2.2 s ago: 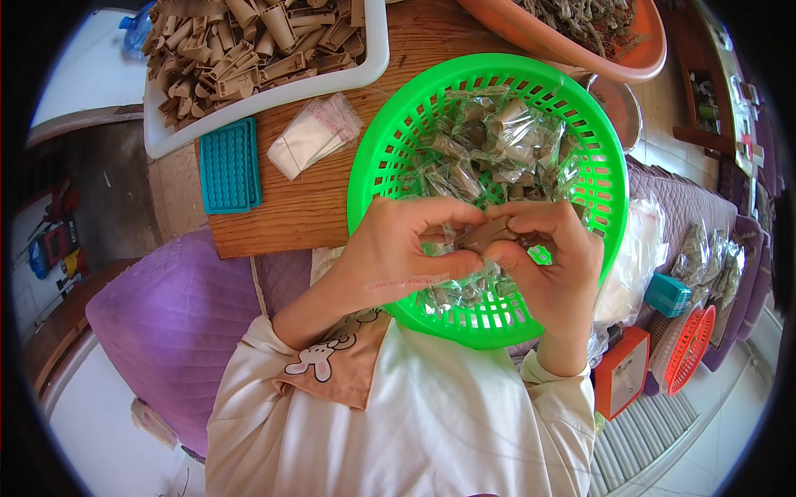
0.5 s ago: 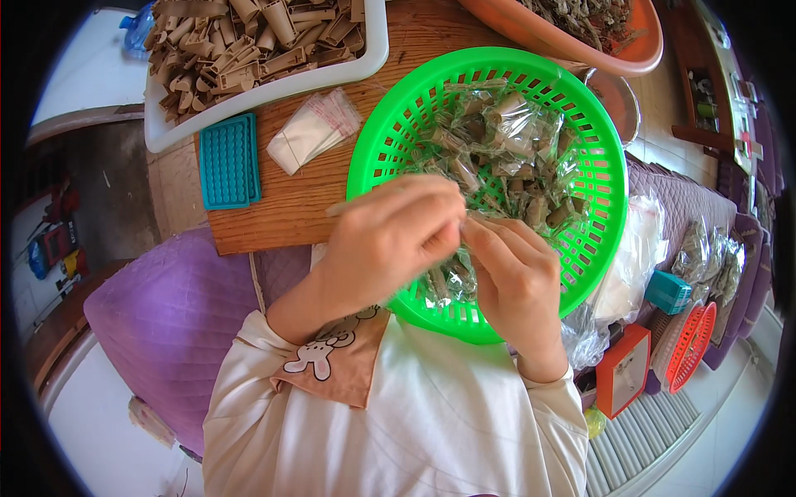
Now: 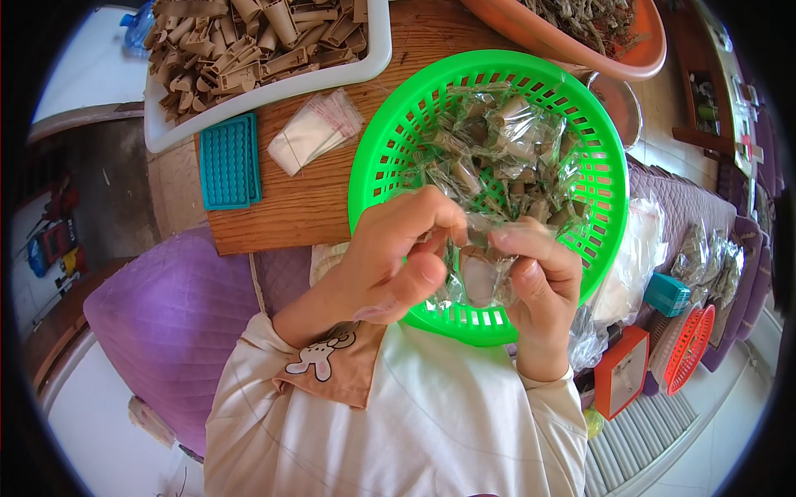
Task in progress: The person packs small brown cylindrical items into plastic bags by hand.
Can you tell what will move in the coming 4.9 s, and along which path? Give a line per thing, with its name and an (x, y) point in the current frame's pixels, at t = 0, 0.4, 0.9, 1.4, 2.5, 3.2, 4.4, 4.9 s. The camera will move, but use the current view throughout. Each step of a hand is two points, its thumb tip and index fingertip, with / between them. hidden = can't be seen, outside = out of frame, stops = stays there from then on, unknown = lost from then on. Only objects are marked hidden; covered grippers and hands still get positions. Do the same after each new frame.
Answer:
small brown tube: (478, 276) (487, 327) (493, 253) (493, 253) hidden hidden hidden hidden
small clear plastic bag: (483, 261) (500, 315) (500, 255) (500, 255) hidden hidden hidden hidden
small brown tube: hidden hidden hidden (508, 199) (509, 260) (519, 253) (517, 255) (476, 229)
small clear plastic bag: hidden hidden (313, 131) (313, 126) (471, 231) (484, 241) (474, 251) (450, 224)
left hand: (453, 250)/(447, 247) (451, 256)/(461, 259) (294, 129)/(285, 113) (295, 125)/(285, 127) (454, 240)/(473, 226) (453, 246)/(458, 229) (450, 289)/(464, 239) (476, 251)/(480, 207)
right hand: (516, 267)/(487, 235) (545, 256)/(532, 295) (529, 252)/(520, 233) (506, 212)/(506, 194) (509, 269)/(493, 251) (488, 257)/(502, 210) (519, 240)/(517, 214) (484, 226)/(486, 195)

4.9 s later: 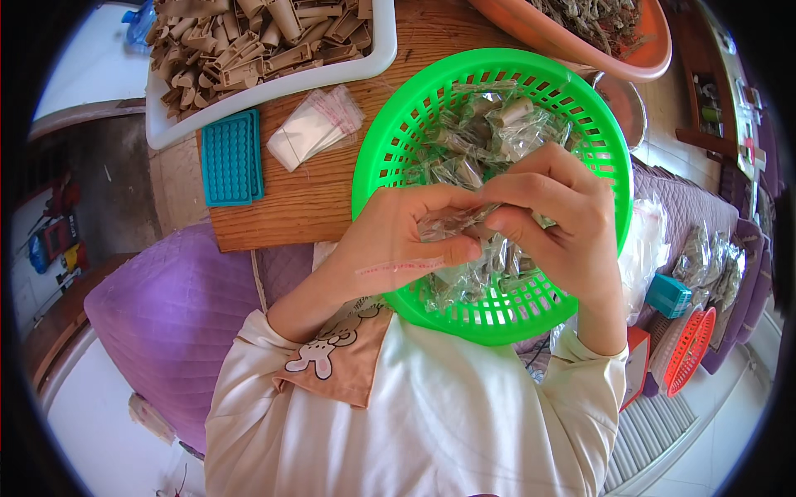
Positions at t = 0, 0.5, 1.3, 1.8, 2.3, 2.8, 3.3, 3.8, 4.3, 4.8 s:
small brown tube: (483, 229) (480, 236) (477, 228) (477, 210) hidden hidden hidden hidden (467, 286) (485, 307)
small clear plastic bag: (455, 224) (472, 231) (482, 224) (479, 204) (498, 209) (490, 224) (482, 240) (474, 255) (484, 293) (512, 301)
left hand: (482, 251)/(486, 207) (493, 266)/(497, 199) (494, 241)/(494, 194) (490, 234)/(467, 164) (493, 245)/(491, 215) (477, 231)/(486, 203) (468, 202)/(467, 194) (439, 235)/(442, 253) (485, 272)/(476, 247) (430, 244)/(425, 229)
right hand: (491, 226)/(493, 195) (505, 215)/(512, 193) (475, 255)/(499, 218) (499, 250)/(480, 194) (503, 224)/(492, 200) (491, 237)/(487, 219) (491, 248)/(490, 239) (507, 268)/(510, 260) (514, 304)/(503, 293) (556, 276)/(547, 292)

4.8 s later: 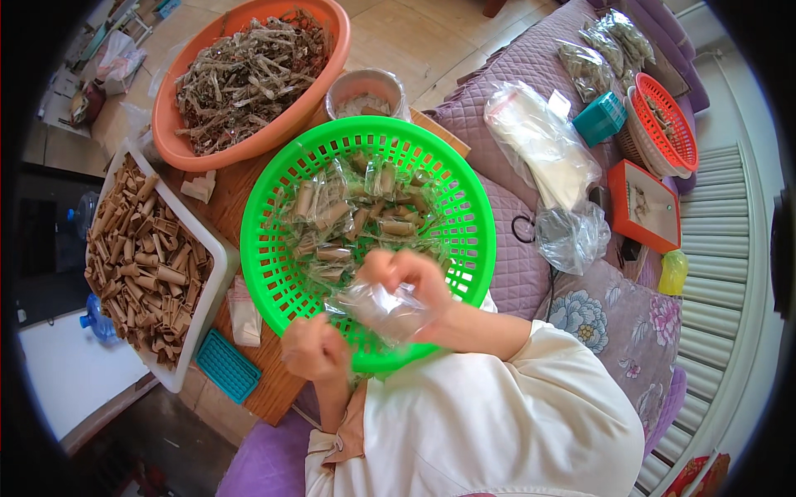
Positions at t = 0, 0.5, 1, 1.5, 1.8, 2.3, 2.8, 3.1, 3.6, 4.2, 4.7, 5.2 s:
small brown tube: (400, 323) (418, 304) (411, 329) (400, 325) (395, 323) (385, 319) stops
small clear plastic bag: (383, 311) (387, 302) (380, 321) (382, 349) (350, 322) (390, 320) stops
small brown tube: hidden hidden hidden hidden hidden hidden hidden (369, 191) (380, 204) (368, 292) (371, 281) (399, 244)
small clear plastic bag: hidden hidden hidden hidden hidden (244, 314) (249, 313) (247, 320) (225, 358) (326, 295) (345, 294) (323, 285)
left hand: (306, 331)/(305, 324) (282, 343)/(315, 314) (337, 313)/(363, 320) (348, 311)/(352, 332) (285, 332)/(287, 350) (249, 333)/(229, 328) (247, 319)/(234, 318) (233, 316)/(232, 321) (248, 355)/(236, 343) (316, 302)/(339, 279) (345, 300)/(330, 276) (331, 308)/(306, 289)
right hand: (388, 267)/(394, 283) (377, 287)/(419, 273) (370, 316)/(408, 293) (360, 335)/(388, 319) (368, 343)/(356, 334) (426, 203)/(416, 190) (387, 211)/(379, 207) (385, 215)/(384, 213) (380, 218)/(373, 202) (379, 303)/(353, 291) (360, 300)/(329, 287) (377, 229)/(388, 219)

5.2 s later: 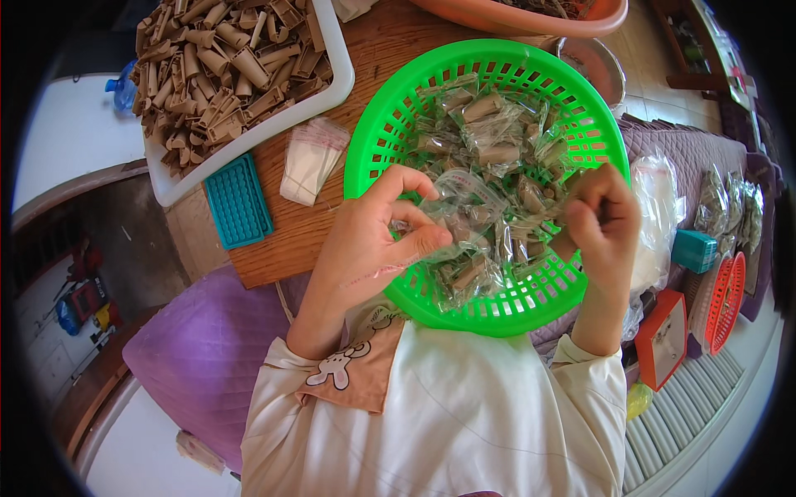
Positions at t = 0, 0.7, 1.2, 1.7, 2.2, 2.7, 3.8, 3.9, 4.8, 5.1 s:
small brown tube: (568, 239) (548, 243) (534, 233) (491, 218) (480, 239) (458, 201) (460, 189) (461, 189) (467, 220) (487, 200)
small clear plastic bag: (460, 209) (481, 239) (480, 245) (452, 220) (454, 252) (440, 207) (453, 187) (454, 185) (467, 205) (480, 188)
left hand: (457, 242)/(430, 194) (464, 274)/(446, 224) (468, 289)/(459, 234) (473, 258)/(472, 206) (478, 278)/(488, 254) (479, 228)/(482, 193) (487, 215)/(479, 161) (485, 213)/(478, 161) (470, 165)/(452, 182) (463, 179)/(446, 166)
right hand: (558, 206)/(578, 208) (549, 195)/(552, 200) (518, 200)/(519, 198) (503, 219)/(490, 192) (517, 241)/(500, 232) (480, 209)/(462, 183) (488, 187)/(477, 163) (485, 191)/(478, 165) (474, 229)/(478, 205) (497, 217)/(516, 137)

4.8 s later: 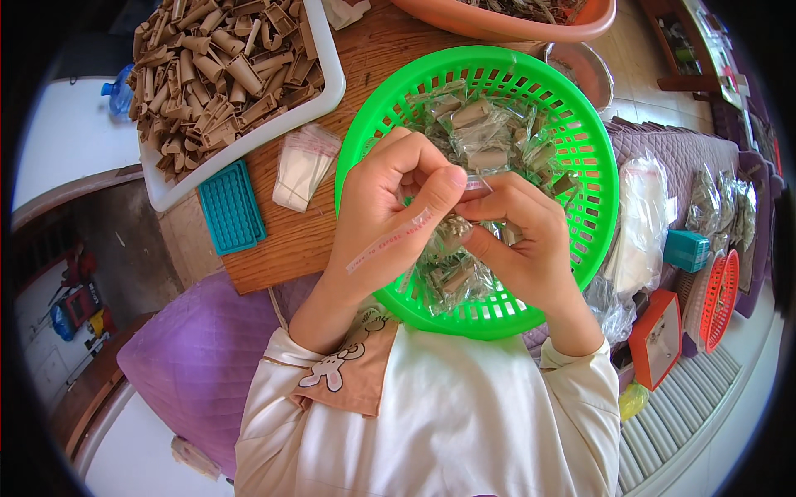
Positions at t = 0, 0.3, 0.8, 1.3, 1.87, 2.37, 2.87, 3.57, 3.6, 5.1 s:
small brown tube: (458, 224) (477, 204) (479, 219) (471, 224) (476, 224) (481, 223) (467, 219) (468, 219) (465, 221) (508, 245)
small clear plastic bag: (458, 209) (471, 192) (466, 213) (456, 217) (480, 222) (477, 225) (453, 222) (457, 219) (456, 220) (494, 239)
left hand: (460, 170)/(443, 186) (454, 183)/(437, 171) (448, 196)/(434, 182) (452, 179)/(438, 174) (475, 216)/(460, 204) (453, 223)/(451, 199) (431, 174)/(430, 189) (429, 169)/(426, 189) (433, 171)/(429, 191) (448, 226)/(445, 224)
right hand: (465, 232)/(469, 208) (488, 220)/(506, 142) (461, 257)/(473, 172) (454, 263)/(457, 181) (468, 236)/(472, 169) (487, 222)/(467, 174) (469, 227)/(456, 176) (485, 240)/(459, 188) (484, 235)/(457, 189) (525, 211)/(501, 212)

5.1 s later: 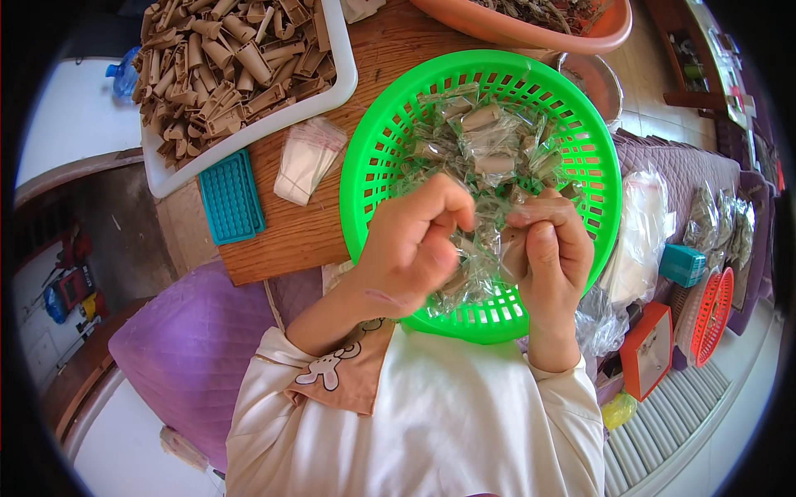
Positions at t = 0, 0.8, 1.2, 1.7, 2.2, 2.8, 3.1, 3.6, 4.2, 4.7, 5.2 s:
small clear plastic bag: (500, 246) (444, 295) hidden hidden hidden hidden hidden hidden hidden hidden hidden
bagged brown tube: hidden hidden (547, 204) (456, 257) hidden hidden hidden hidden hidden hidden hidden
bagged brown tube: hidden hidden hidden (538, 237) (538, 237) (538, 235) (500, 278) (509, 281) stops
bunch of bagged brown tubes: hidden (485, 128) (485, 128) (485, 128) (485, 128) (485, 128) (485, 128) (485, 128) (485, 128) (486, 124) (501, 107)
left hand: (456, 230)/(453, 228) (45, 195)/(50, 189) (113, 221)/(123, 220) (97, 229)/(96, 220) (475, 265)/(494, 247) (441, 297)/(446, 274) (462, 282)/(482, 240) (455, 298)/(480, 285) (459, 292)/(473, 271) (466, 163)/(480, 155) (435, 111)/(451, 91)
right hand: (533, 220)/(509, 219) (468, 305)/(452, 292) (551, 215)/(544, 201) (467, 278)/(467, 254) (501, 313)/(486, 278) (533, 257)/(532, 231) (494, 314)/(481, 285) (492, 245)/(480, 228) (523, 259)/(525, 260) (478, 241)/(459, 214) (497, 239)/(497, 234)

